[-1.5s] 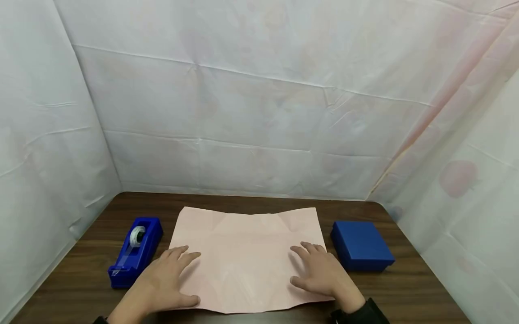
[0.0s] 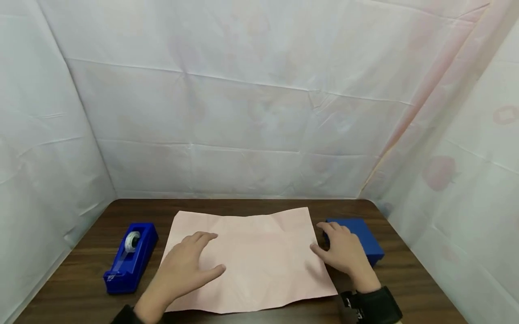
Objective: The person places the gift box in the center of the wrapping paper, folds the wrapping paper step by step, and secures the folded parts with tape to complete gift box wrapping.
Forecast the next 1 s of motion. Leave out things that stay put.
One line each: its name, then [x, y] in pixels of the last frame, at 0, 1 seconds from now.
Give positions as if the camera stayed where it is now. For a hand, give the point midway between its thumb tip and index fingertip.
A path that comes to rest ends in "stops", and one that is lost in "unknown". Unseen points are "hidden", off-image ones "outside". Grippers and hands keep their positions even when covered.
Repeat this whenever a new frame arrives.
left hand: [221, 252] [339, 242]
right hand: [314, 237] [351, 232]

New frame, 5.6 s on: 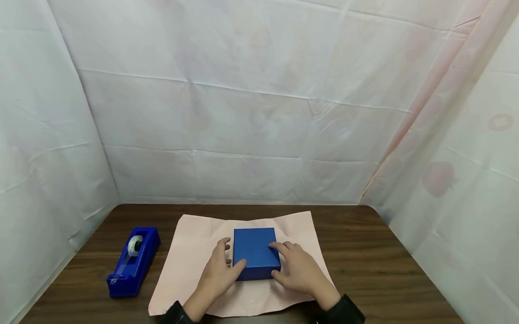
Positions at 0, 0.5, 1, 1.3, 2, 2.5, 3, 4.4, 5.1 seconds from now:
pink wrapping paper: [245, 264] [245, 264] [245, 264] [245, 264] [243, 263] [237, 263] [226, 264] stops
right hand: [270, 260] [301, 245] [312, 247] [311, 246] [314, 259] [304, 258] [282, 250] [260, 263] [259, 269]

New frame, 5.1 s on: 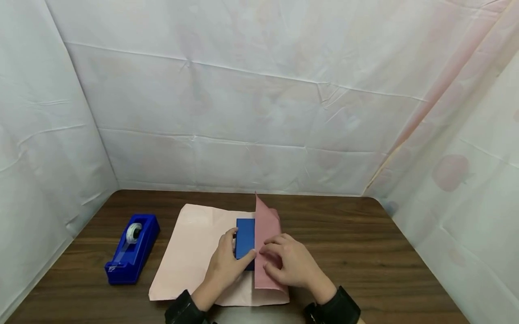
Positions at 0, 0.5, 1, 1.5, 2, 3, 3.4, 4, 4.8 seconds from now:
right hand: [261, 261] [260, 261] [273, 241] [274, 239] [272, 237] [275, 226] [273, 213] [271, 209] [279, 206]

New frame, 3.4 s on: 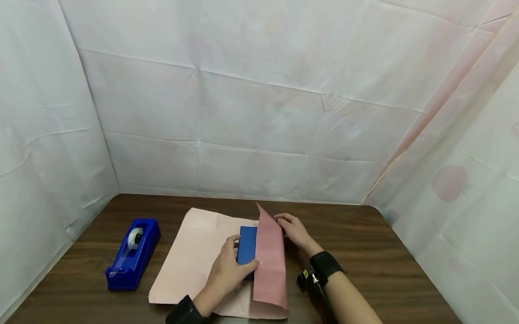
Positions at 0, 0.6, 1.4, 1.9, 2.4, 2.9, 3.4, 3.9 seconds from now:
left hand: [248, 249] [248, 250] [247, 249] [247, 249] [246, 249] [246, 249] [214, 239] [184, 242]
right hand: [275, 219] [273, 215] [281, 213] [277, 248] [277, 248] [275, 249] stops

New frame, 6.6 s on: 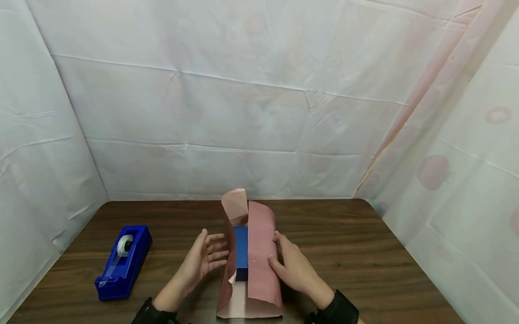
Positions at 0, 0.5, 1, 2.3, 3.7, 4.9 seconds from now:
left hand: [213, 233] [229, 240] [236, 249] [230, 245] [233, 249] [224, 245]

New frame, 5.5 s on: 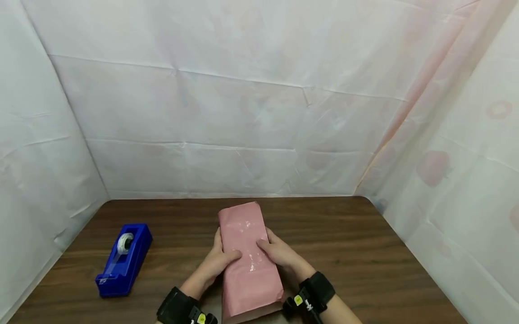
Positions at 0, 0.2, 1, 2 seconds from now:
left hand: [227, 240] [228, 235] [230, 246] [188, 244]
right hand: [258, 233] [259, 233] [258, 247] [253, 252]

